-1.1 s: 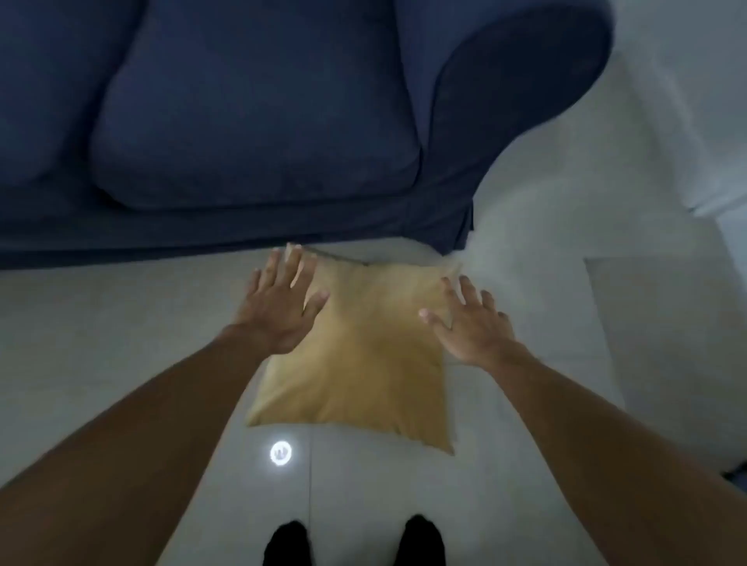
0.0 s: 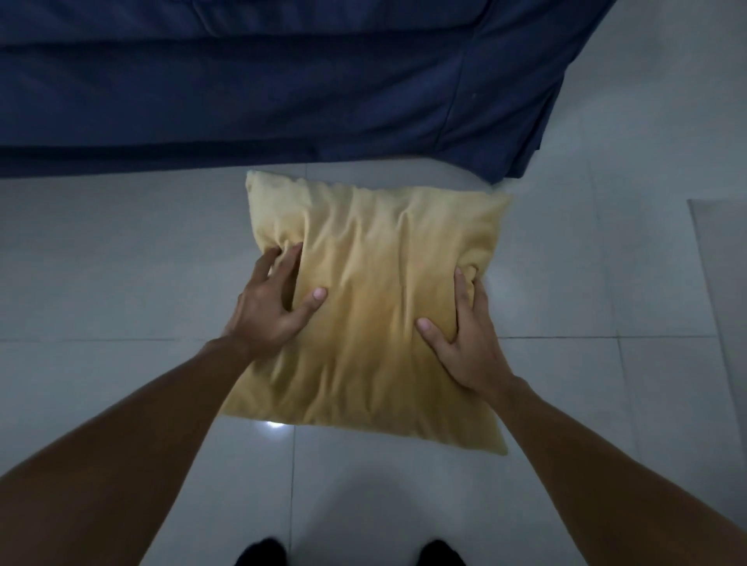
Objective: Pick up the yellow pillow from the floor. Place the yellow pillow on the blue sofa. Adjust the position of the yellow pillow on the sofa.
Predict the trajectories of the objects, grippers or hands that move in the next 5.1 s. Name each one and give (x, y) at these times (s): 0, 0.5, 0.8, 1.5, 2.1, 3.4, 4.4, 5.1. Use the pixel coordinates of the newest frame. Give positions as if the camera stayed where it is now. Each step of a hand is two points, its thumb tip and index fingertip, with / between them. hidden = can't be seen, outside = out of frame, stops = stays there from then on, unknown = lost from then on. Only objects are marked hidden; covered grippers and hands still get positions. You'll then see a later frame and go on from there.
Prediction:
yellow square pillow: (371, 312) (316, 316) (213, 165) hidden hidden hidden hidden hidden
left hand: (322, 288)/(298, 245) (222, 315)/(181, 237) outside unknown
right hand: (420, 318)/(461, 266) (393, 335)/(464, 221) (392, 211)/outside unknown

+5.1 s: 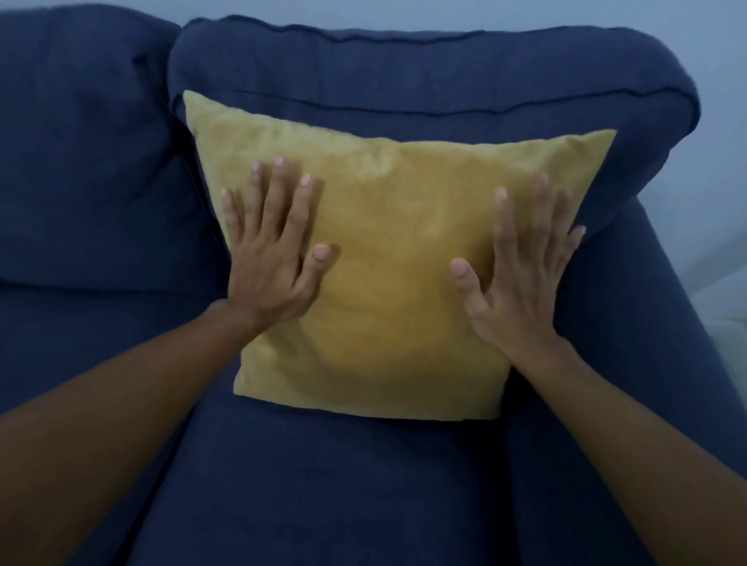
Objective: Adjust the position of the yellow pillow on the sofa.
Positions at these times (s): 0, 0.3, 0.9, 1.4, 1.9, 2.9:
left hand: (326, 237)/(304, 171) (341, 211)/(326, 151) (336, 219)/(325, 161) (313, 214)/(267, 161) (309, 209)/(238, 169) (340, 262)/(325, 199)
right hand: (452, 251)/(502, 185) (431, 226)/(461, 166) (429, 241)/(461, 179) (471, 233)/(555, 184) (462, 246)/(548, 198) (405, 280)/(449, 204)

